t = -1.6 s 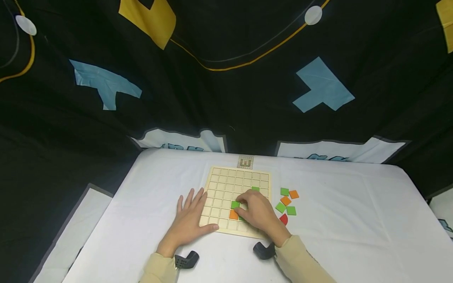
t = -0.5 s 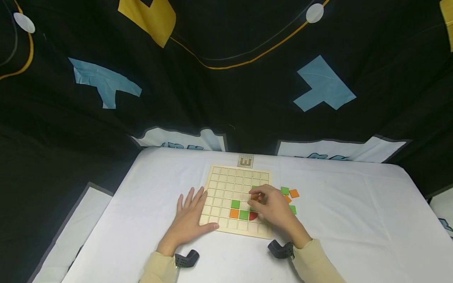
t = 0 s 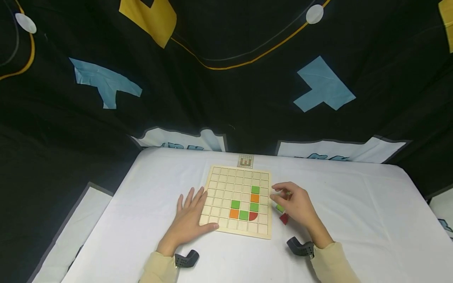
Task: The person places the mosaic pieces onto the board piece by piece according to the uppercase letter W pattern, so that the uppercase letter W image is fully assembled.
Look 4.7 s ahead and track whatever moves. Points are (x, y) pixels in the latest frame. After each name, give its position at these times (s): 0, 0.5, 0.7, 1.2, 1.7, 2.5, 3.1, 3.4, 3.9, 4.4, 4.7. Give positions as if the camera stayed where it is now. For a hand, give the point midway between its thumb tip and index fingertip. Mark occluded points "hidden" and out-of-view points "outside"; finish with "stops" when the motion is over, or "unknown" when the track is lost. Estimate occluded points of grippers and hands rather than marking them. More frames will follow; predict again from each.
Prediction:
orange square tile: (294, 194) (294, 194) (294, 194) (294, 194) (294, 194) (294, 194) (296, 193) (297, 193) (296, 191) (290, 191) (282, 192)
right hand: (266, 192) (280, 187) (285, 186) (290, 188) (290, 192) (290, 195) (292, 193) (292, 193) (291, 192) (285, 192) (277, 193)

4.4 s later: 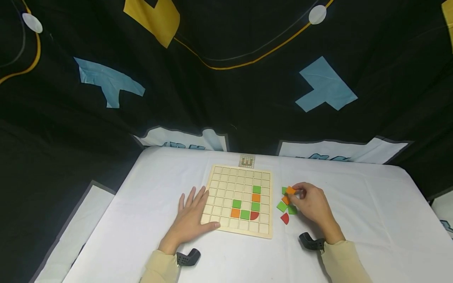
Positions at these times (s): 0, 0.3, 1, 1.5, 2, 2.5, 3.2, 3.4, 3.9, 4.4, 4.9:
orange square tile: (291, 191) (283, 192) (266, 192) (254, 194) (243, 196) (238, 195) stops
right hand: (286, 192) (278, 192) (262, 194) (250, 195) (240, 196) (235, 195) (234, 194) (234, 194) (233, 193) (236, 191) (252, 189)

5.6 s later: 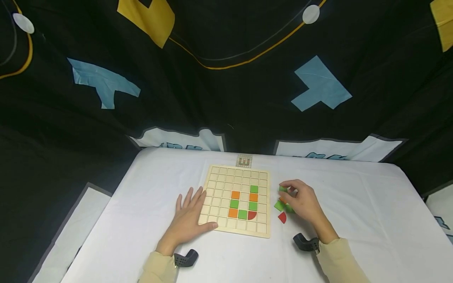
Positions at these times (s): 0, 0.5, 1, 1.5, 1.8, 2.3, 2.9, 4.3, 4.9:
green square tile: (282, 189) (282, 189) (282, 189) (283, 187) (283, 188) (284, 189) (282, 186) (249, 204) (232, 211)
right hand: (274, 189) (279, 188) (279, 187) (278, 187) (278, 187) (279, 190) (277, 187) (244, 205) (226, 211)

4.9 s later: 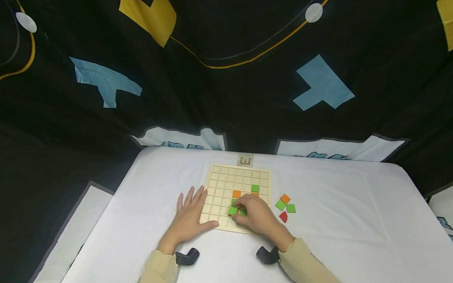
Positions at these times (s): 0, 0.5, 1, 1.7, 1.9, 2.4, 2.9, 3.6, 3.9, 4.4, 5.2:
right hand: (227, 211) (223, 211) (221, 210) (220, 210) (220, 210) (239, 194) (272, 188) (280, 192) (280, 195) (281, 196) (279, 213)

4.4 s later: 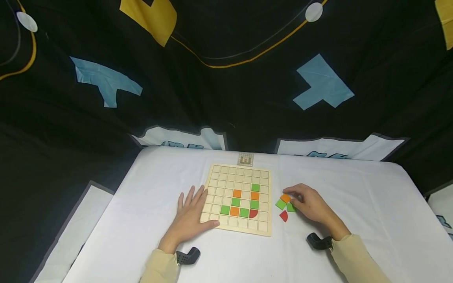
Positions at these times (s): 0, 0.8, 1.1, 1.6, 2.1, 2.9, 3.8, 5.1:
red quarter-circle tile: (284, 215) (283, 216) (283, 217) (282, 217) (282, 218) (283, 218) (283, 215) (241, 211)
right hand: (281, 195) (279, 212) (279, 215) (276, 216) (275, 217) (277, 217) (276, 216) (235, 211)

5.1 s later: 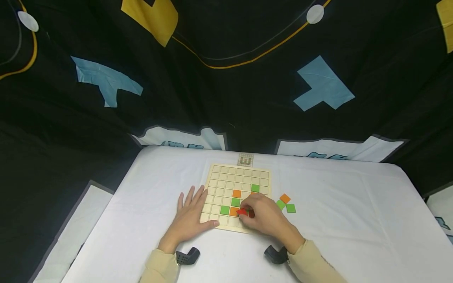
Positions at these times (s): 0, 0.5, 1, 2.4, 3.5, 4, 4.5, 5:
red quarter-circle tile: (241, 211) (231, 209) (220, 209) stops
right hand: (235, 211) (225, 210) (214, 208) (212, 205) (219, 201) (251, 199) (269, 200) (281, 204)

